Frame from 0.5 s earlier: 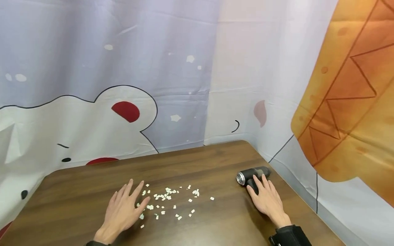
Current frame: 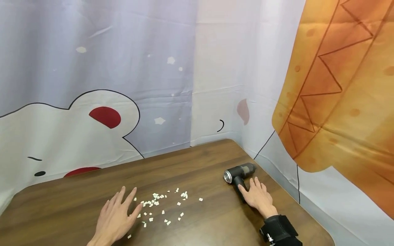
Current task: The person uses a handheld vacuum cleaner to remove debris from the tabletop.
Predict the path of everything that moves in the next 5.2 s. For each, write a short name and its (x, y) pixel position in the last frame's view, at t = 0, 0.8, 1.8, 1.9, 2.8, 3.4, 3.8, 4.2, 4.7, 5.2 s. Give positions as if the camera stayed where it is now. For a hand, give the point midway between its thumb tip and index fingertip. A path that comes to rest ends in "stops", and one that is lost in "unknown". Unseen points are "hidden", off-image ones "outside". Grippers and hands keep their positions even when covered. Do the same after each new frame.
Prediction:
black handheld vacuum cleaner: (238, 174) (238, 174) (242, 163) (242, 163) (238, 166) (245, 158) (246, 158) (241, 159) (239, 163) (233, 167)
left hand: (139, 198) (139, 200) (130, 202) (129, 202) (122, 206) (114, 208) (111, 210) (108, 211) unknown
right hand: (247, 184) (242, 192) (250, 178) (250, 178) (240, 178) (245, 172) (251, 171) (248, 169) (244, 169) (240, 174)

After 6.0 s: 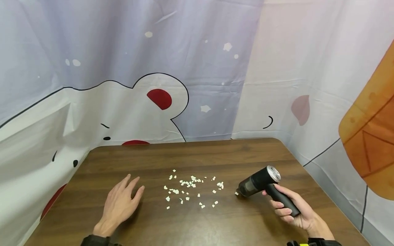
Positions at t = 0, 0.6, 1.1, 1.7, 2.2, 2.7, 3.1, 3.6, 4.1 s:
black handheld vacuum cleaner: (262, 180) (252, 177) (246, 174) (242, 175) (237, 171) (236, 173) (235, 179) (238, 185) (232, 188)
right hand: (274, 191) (261, 188) (254, 184) (250, 186) (245, 180) (244, 183) (246, 190) (250, 197) (243, 201)

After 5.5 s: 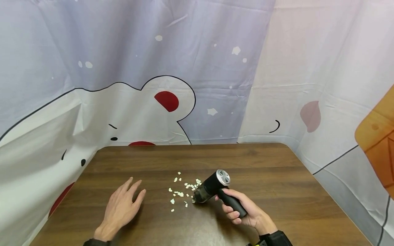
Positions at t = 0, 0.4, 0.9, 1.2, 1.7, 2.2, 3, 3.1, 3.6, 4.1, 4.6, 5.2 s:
black handheld vacuum cleaner: (214, 184) (211, 184) (202, 181) (199, 181) (191, 178) (188, 177) (206, 187) (204, 187) (191, 185) (190, 191) (214, 181) (235, 172)
right hand: (224, 197) (220, 195) (210, 193) (206, 192) (198, 189) (195, 188) (215, 198) (213, 199) (200, 197) (201, 203) (223, 193) (241, 181)

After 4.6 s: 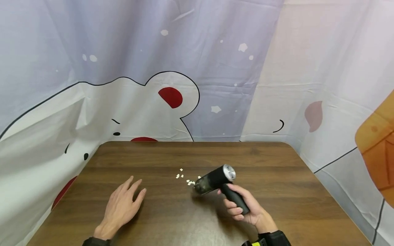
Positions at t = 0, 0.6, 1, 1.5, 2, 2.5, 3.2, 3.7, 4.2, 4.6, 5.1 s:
black handheld vacuum cleaner: (218, 178) (239, 170) (233, 172) (227, 174) (223, 170) (223, 175) (220, 173) (219, 175) (212, 173) (208, 171) (203, 167)
right hand: (227, 191) (244, 179) (238, 182) (233, 185) (228, 179) (230, 185) (226, 184) (225, 186) (217, 184) (213, 181) (207, 176)

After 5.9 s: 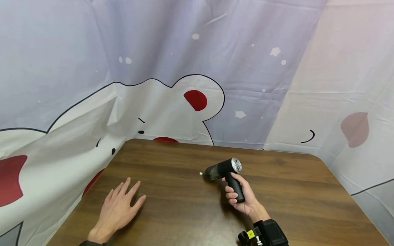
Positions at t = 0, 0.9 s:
right hand: (229, 179) (240, 181)

